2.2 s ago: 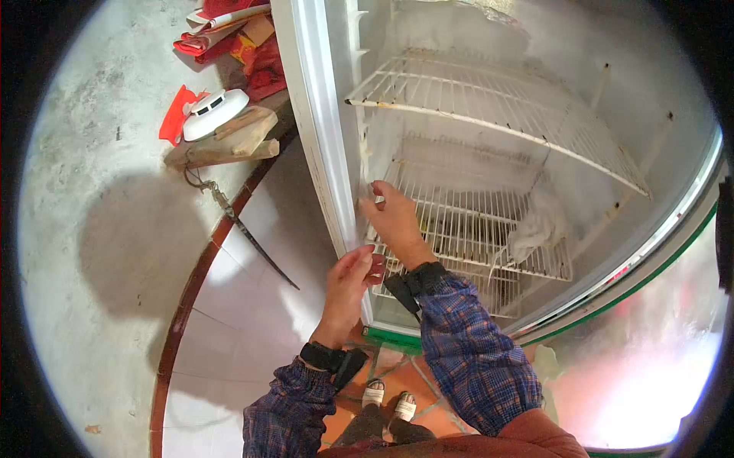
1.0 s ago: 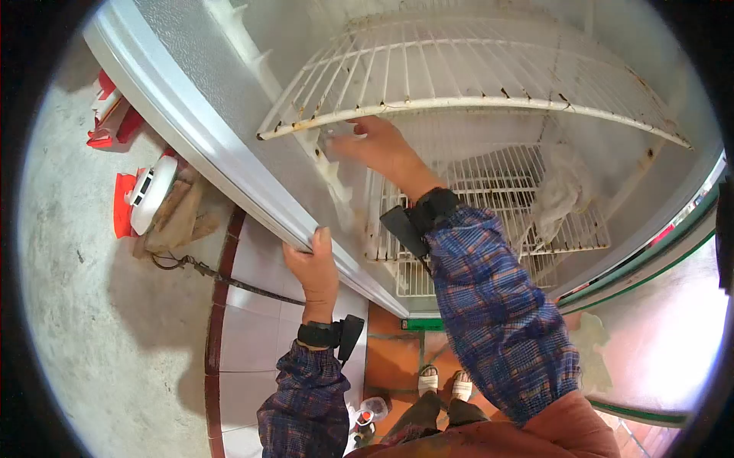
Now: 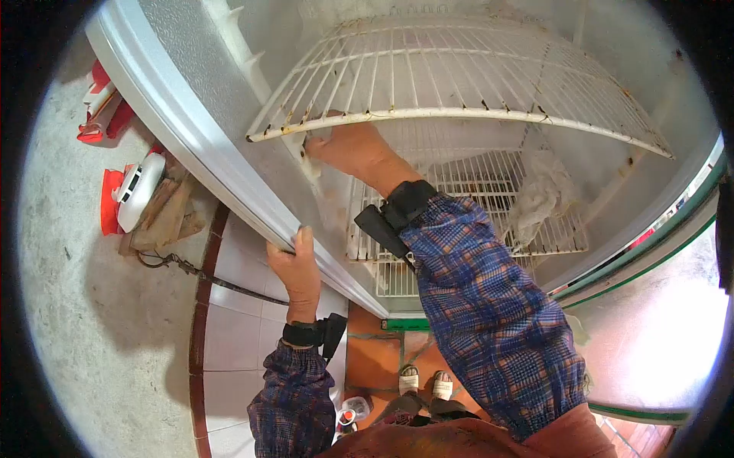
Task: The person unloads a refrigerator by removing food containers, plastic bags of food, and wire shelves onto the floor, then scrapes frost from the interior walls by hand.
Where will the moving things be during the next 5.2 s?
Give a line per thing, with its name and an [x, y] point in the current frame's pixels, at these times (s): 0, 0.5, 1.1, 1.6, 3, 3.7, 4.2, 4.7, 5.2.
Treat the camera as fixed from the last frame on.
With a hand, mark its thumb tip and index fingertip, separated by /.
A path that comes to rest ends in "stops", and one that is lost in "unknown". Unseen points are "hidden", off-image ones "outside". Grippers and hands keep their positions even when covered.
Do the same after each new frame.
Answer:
right hand: [308, 138]/[319, 126] [315, 137]/[317, 135] [344, 130]/[342, 120] [306, 146]/[320, 119] [348, 167]/[348, 158] [316, 133]/[327, 112] [340, 156]/[320, 125] [336, 168]/[320, 142] [338, 165]/[316, 146]

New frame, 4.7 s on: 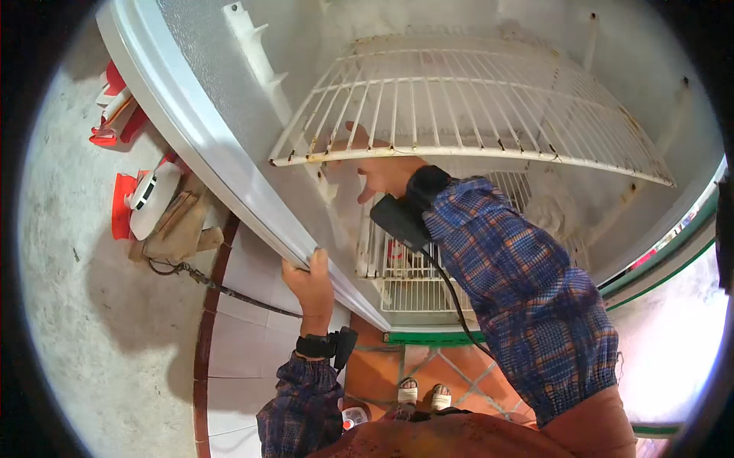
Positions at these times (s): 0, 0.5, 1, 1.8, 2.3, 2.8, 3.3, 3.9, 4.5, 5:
crumpled white cloth: [550, 213] [550, 213] [550, 213] [550, 213] [545, 230] [533, 326] [529, 313] [528, 315] [515, 320] [509, 309]
rust-spotted white wire shelf: [468, 101] [468, 101] [468, 101] [468, 101] [468, 101] [468, 101] [468, 101] [468, 101] [507, 102] [504, 91]
white wire shelf: [419, 246] [419, 246] [419, 246] [419, 246] [419, 246] [466, 237] [463, 239] [475, 248] [592, 451] [592, 451]
left hand: [315, 244]/[310, 244] [314, 246]/[308, 247] [315, 247]/[305, 243] [314, 251]/[306, 248] [308, 263]/[290, 254] [414, 263]/[426, 251] [417, 267]/[426, 253] [418, 270]/[431, 260] [469, 119]/[466, 105] [472, 122]/[455, 100]
right hand: [350, 188]/[334, 161] [351, 184]/[330, 164] [358, 200]/[340, 161] [335, 193]/[322, 167] [539, 215]/[545, 192] [554, 297]/[551, 287] [548, 279]/[540, 261] [546, 280]/[537, 261] [527, 294]/[518, 277] [525, 286]/[522, 263]

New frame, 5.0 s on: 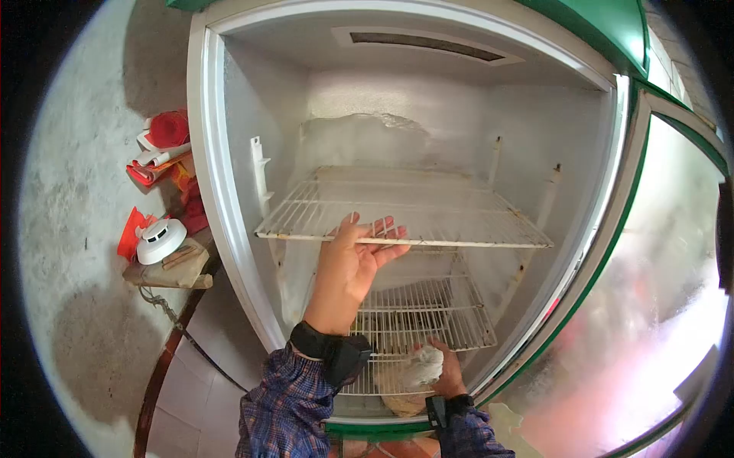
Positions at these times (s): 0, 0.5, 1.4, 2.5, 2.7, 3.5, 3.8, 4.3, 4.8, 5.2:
crumpled white cloth: [421, 366] [439, 401] [445, 283] [446, 279] [444, 295] [473, 329] [447, 299] [457, 287] stops
left hand: [366, 225]/[362, 215] [365, 224]/[361, 212] [366, 222]/[372, 213] [365, 217]/[368, 208] [360, 239]/[372, 234] [304, 160]/[305, 157] [300, 164]/[308, 154] [300, 164]/[307, 161] [303, 176]/[310, 167] [299, 177]/[307, 160]
right hand: [432, 348]/[429, 334] [430, 358]/[417, 350] [461, 237]/[444, 218] [466, 233]/[446, 220] [460, 235]/[436, 228] [460, 303]/[454, 302] [427, 296]/[432, 272] [453, 354]/[459, 336] [480, 386]/[483, 380] [475, 395]/[475, 390]

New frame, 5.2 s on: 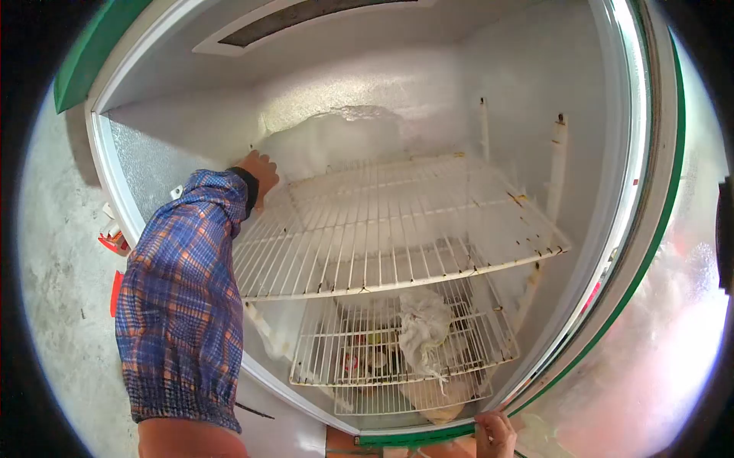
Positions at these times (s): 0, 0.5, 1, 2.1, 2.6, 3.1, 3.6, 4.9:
rust-spotted white wire shelf: [392, 224] [392, 224] [392, 224] [386, 225] [375, 227] [378, 219] [387, 214] [399, 201]
left hand: [257, 205]/[263, 184] [248, 212]/[260, 184] [245, 199]/[256, 183] [242, 221]/[248, 191] [231, 223]/[240, 204] [247, 196]/[254, 194] [241, 185]/[248, 180] [241, 260]/[263, 239]
right hand: [484, 425]/[485, 419] [485, 429]/[486, 422] [480, 428]/[480, 420] [428, 265]/[407, 274] [320, 291]/[318, 264] [319, 265]/[304, 249] [308, 269]/[293, 259] [315, 231]/[302, 228]

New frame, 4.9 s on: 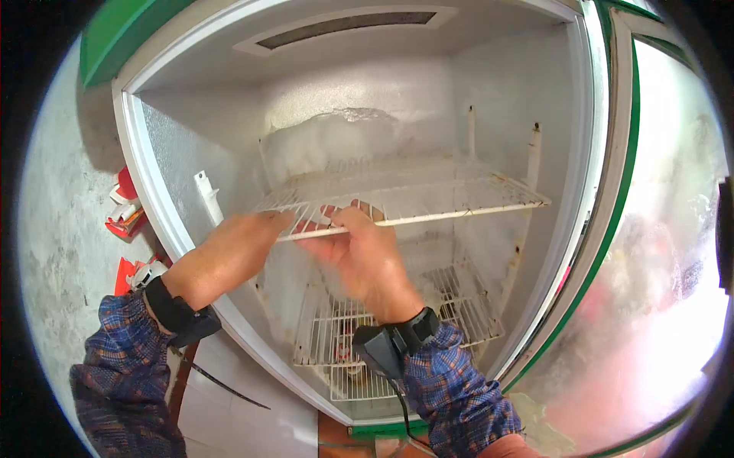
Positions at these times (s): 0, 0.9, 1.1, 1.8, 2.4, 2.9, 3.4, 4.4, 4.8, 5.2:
crumpled white cloth: [415, 302] [415, 302] [415, 302] [415, 302] [450, 365] [454, 375] [466, 423] outside outside outside
rust-spotted white wire shelf: [396, 195] [372, 209] [372, 213] [369, 208] stops
white wire shelf: [396, 315] [396, 315] [396, 315] [396, 315] [388, 313] [392, 324] [395, 348] outside outside outside
left hand: [265, 236]/[285, 219] [270, 261]/[282, 235] [272, 270]/[282, 245] [325, 367]/[323, 352] [343, 344]/[356, 340] [345, 365]/[354, 352] [346, 411]/[332, 383] outside outside outside
right hand: [339, 208]/[326, 207] [341, 238]/[353, 215] [339, 242]/[353, 220] [431, 317]/[435, 287] [447, 353]/[448, 345] [438, 374]/[442, 354] [449, 414]/[452, 394] outside outside outside

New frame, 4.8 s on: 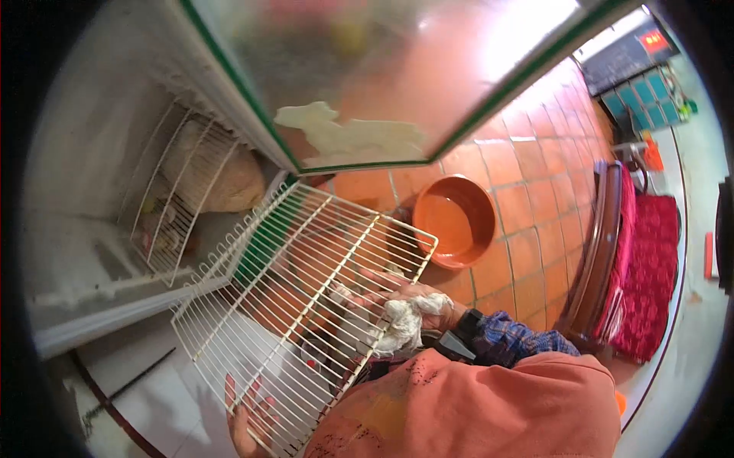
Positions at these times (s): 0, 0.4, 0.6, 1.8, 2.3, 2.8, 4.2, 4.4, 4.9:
crumpled white cloth: [401, 321] [416, 324] [458, 305] [455, 240] [452, 235] stops
white wire shelf: [300, 309] [372, 280] [438, 247] [451, 217] stops
white wire shelf: [183, 189] [183, 189] [183, 189] [183, 189] [183, 189] [161, 201] [411, 264] [437, 255] [455, 231]
left hand: [240, 400]/[232, 379] [315, 320]/[307, 302] [401, 263]/[393, 251] [379, 237]/[381, 238] [165, 270]/[171, 258] [163, 282]/[167, 273] [343, 278]/[352, 284] [377, 260]/[383, 267] [414, 236]/[418, 242]
right hand: [399, 311]/[379, 296] [421, 298]/[404, 291] [475, 277]/[466, 272] [458, 230]/[459, 227] [231, 210]/[226, 199] [196, 192]/[196, 170] [462, 289]/[459, 286] [485, 282]/[477, 281] [494, 257]/[488, 260]

